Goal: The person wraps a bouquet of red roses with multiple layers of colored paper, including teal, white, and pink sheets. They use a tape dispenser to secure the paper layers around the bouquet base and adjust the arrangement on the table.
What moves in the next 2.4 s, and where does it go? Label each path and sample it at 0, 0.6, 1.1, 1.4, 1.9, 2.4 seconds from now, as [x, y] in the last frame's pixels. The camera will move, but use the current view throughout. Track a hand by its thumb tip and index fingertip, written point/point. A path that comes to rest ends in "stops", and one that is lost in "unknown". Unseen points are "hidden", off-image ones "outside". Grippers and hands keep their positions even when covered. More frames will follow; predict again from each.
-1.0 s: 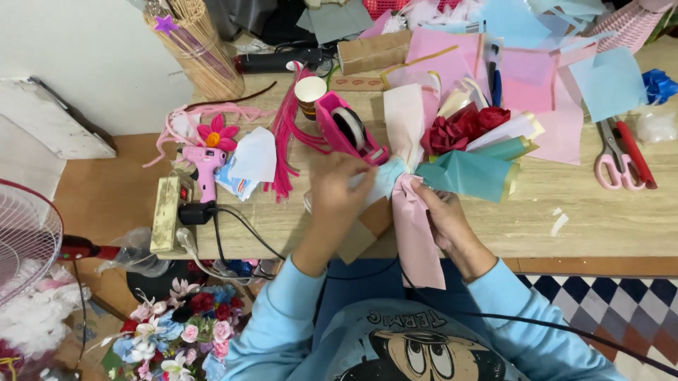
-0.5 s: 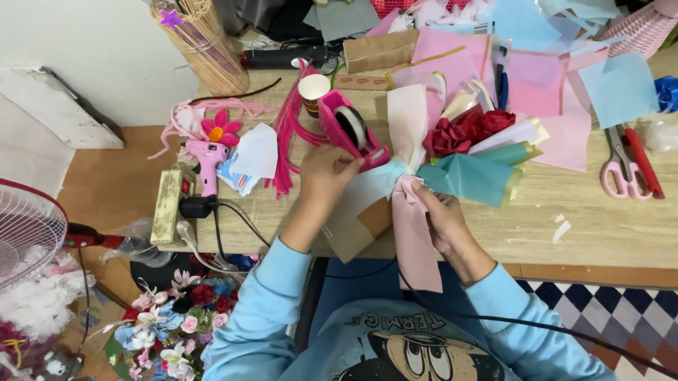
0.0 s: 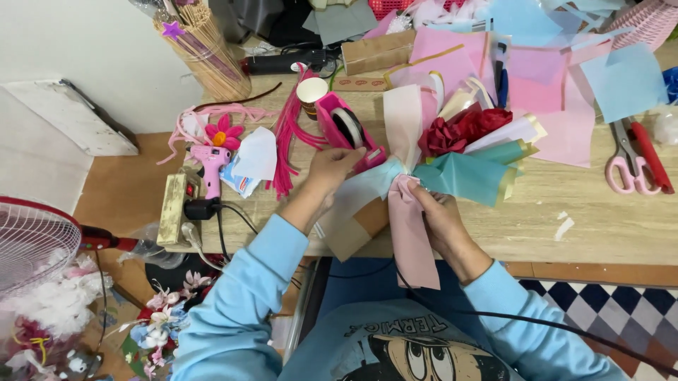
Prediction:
pink tape dispenser: [347, 129] [349, 128] [354, 124] [352, 118] [357, 111] [351, 105]
left hand: [363, 151]/[359, 155] [370, 140]/[359, 141] [384, 137]/[377, 141] [384, 145]/[378, 147] [396, 146]/[389, 145] [384, 142]/[373, 138]
right hand: [408, 180]/[410, 197] [411, 186]/[415, 203] [408, 184]/[415, 206] [407, 183]/[415, 201] [398, 171]/[403, 189] [398, 168]/[400, 186]

